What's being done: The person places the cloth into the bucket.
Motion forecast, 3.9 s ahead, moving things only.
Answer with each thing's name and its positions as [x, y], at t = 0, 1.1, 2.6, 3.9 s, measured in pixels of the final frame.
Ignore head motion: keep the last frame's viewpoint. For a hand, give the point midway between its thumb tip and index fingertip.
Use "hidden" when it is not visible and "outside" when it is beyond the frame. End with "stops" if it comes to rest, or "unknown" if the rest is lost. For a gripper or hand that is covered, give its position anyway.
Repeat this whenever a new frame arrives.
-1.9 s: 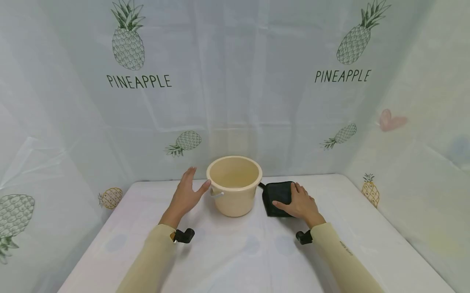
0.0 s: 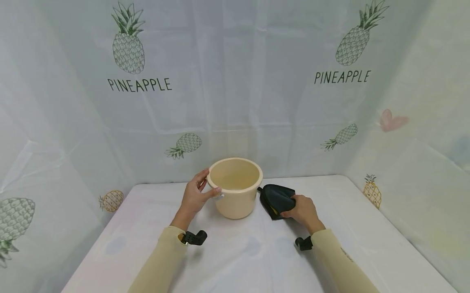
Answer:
dark green cloth pot holder: [278, 201] [286, 189] [289, 154] [247, 153]
right hand: [290, 210] [300, 197] [303, 163] [259, 161]

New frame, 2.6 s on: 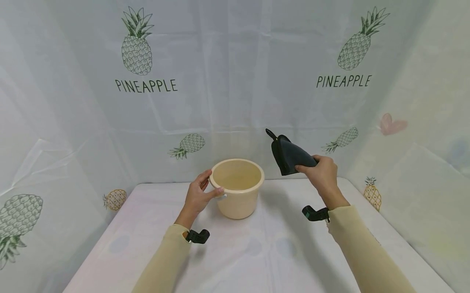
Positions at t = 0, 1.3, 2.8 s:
dark green cloth pot holder: [292, 155] [250, 154] [237, 185]
right hand: [305, 165] [262, 162] [252, 162]

